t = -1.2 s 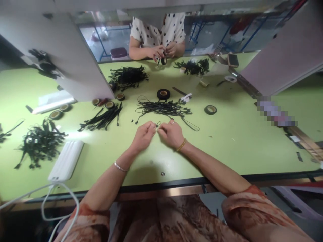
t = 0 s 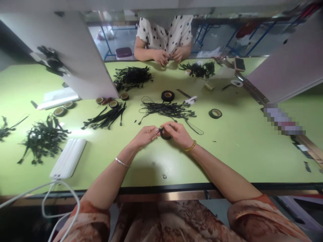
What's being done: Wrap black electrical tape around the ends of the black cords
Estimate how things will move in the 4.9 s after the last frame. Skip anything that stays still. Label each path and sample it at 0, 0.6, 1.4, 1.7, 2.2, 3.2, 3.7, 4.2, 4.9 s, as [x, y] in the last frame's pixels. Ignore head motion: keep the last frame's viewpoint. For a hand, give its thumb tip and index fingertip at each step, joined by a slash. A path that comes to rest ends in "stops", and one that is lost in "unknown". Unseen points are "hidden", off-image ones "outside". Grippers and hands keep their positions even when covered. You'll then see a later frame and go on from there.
black electrical tape roll: [166, 133] [165, 133] [166, 132] [166, 132] [166, 132] [166, 133] [160, 130] stops
black cord: [159, 130] [125, 112] hidden hidden hidden hidden hidden hidden hidden
black cord: hidden hidden [142, 107] [161, 122] [163, 127] [155, 122] [157, 123] [160, 125] [161, 126]
left hand: [162, 128]/[159, 136] [127, 115]/[127, 112] [137, 116]/[134, 114] [152, 125]/[151, 123] [155, 136]/[162, 135] [156, 127]/[153, 126] [155, 128]/[155, 125] [159, 128]/[156, 128] [160, 128]/[156, 127]
right hand: [164, 126]/[161, 129] [166, 125]/[166, 125] [171, 121]/[168, 116] [164, 124]/[167, 114] [172, 118]/[171, 119] [160, 135]/[166, 134] [160, 131]/[164, 133] [160, 130]/[165, 133] [159, 131]/[161, 132]

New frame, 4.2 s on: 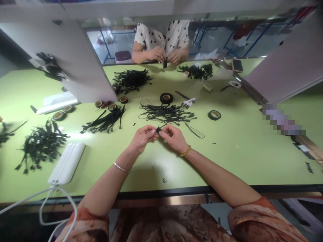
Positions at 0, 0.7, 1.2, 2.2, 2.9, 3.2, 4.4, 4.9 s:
black electrical tape roll: [160, 132] [160, 131] [161, 129] [162, 136] [165, 129] [165, 130] [165, 140] [166, 129]
black cord: [159, 128] [160, 129] [161, 130] [167, 133] [168, 135] [165, 137] hidden [167, 137]
left hand: [158, 131]/[155, 131] [159, 131]/[155, 130] [159, 134]/[158, 133] [160, 135]/[159, 136] [160, 136]/[159, 138] [158, 137]/[159, 140] [163, 140]/[164, 142] [163, 140]/[163, 145]
right hand: [159, 133]/[164, 136] [158, 134]/[160, 135] [159, 134]/[160, 132] [164, 125]/[160, 128] [169, 129]/[168, 121] [170, 131]/[168, 123] [161, 134]/[160, 134] [165, 128]/[172, 124]

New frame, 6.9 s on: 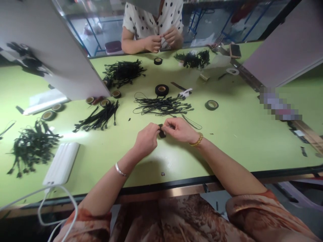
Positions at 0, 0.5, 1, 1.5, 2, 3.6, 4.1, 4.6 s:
black electrical tape roll: [162, 132] [165, 135] [163, 120] [159, 128] [159, 134] [161, 127] [159, 132] [161, 132]
black cord: [161, 126] [163, 128] [165, 129] [151, 128] [157, 126] hidden [157, 125] [159, 124]
left hand: [157, 132]/[158, 133] [157, 136]/[160, 137] [158, 132]/[158, 134] [153, 123]/[149, 128] [157, 126]/[153, 130] unknown
right hand: [162, 129]/[167, 133] [158, 130]/[160, 129] [163, 121]/[173, 116] [163, 135]/[166, 129] [163, 126]/[162, 130] [167, 133]/[169, 125] [163, 125]/[161, 125] [164, 120]/[170, 129]

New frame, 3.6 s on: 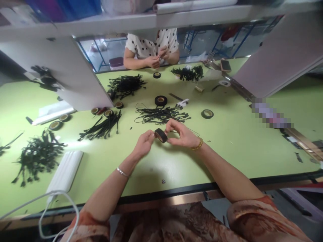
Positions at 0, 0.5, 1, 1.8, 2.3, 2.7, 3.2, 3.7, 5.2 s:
black electrical tape roll: [160, 135] [159, 140] [161, 140] [160, 141] [167, 135] [165, 130] [158, 132] [161, 142] [160, 137]
black cord: hidden [158, 133] [159, 132] [163, 135] [164, 141] [163, 138] [153, 131] [159, 135] [162, 131]
right hand: [167, 141]/[168, 133] [163, 133]/[161, 133] [163, 129]/[170, 136] [165, 126]/[169, 138] [160, 140]/[161, 136] [164, 132]/[167, 123] [167, 131]/[166, 130] [163, 135]/[164, 136] [166, 128]/[166, 130]

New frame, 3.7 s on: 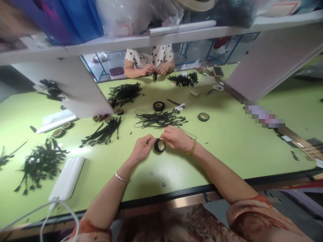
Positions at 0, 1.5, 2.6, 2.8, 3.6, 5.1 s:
black electrical tape roll: [160, 145] [158, 141] [163, 149] [161, 141] [161, 139] [157, 137]
black cord: [158, 138] [160, 135] [164, 147] [164, 146] [156, 133] [152, 131]
left hand: [155, 139]/[153, 145] [153, 139]/[152, 145] [162, 148]/[159, 154] [162, 148]/[158, 152] [154, 136]/[150, 140] [151, 133]/[150, 138]
right hand: [161, 138]/[163, 140] [164, 132]/[164, 134] [159, 144]/[161, 144] [159, 143]/[162, 136] [164, 144]/[165, 138] [159, 144]/[161, 137]

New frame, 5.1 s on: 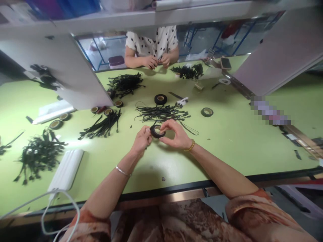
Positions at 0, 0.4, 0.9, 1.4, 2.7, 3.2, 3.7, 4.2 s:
black electrical tape roll: [158, 131] [159, 132] [163, 134] [160, 131] [162, 128] [160, 137] [160, 132] [164, 128]
black cord: [153, 125] [159, 127] [164, 141] [158, 127] [156, 133] [159, 131] [161, 137] [159, 135]
left hand: [152, 127]/[151, 132] [157, 131]/[154, 135] [162, 143]/[160, 146] [154, 129]/[154, 133] [155, 133]/[153, 141] [156, 133]/[156, 136] [160, 139]/[159, 139] [158, 137]/[156, 144]
right hand: [160, 138]/[162, 131] [163, 130]/[160, 123] [161, 131]/[165, 124] [163, 134]/[167, 127] [164, 129]/[170, 123] [163, 121]/[158, 127] [158, 130]/[159, 125] [165, 126]/[170, 121]

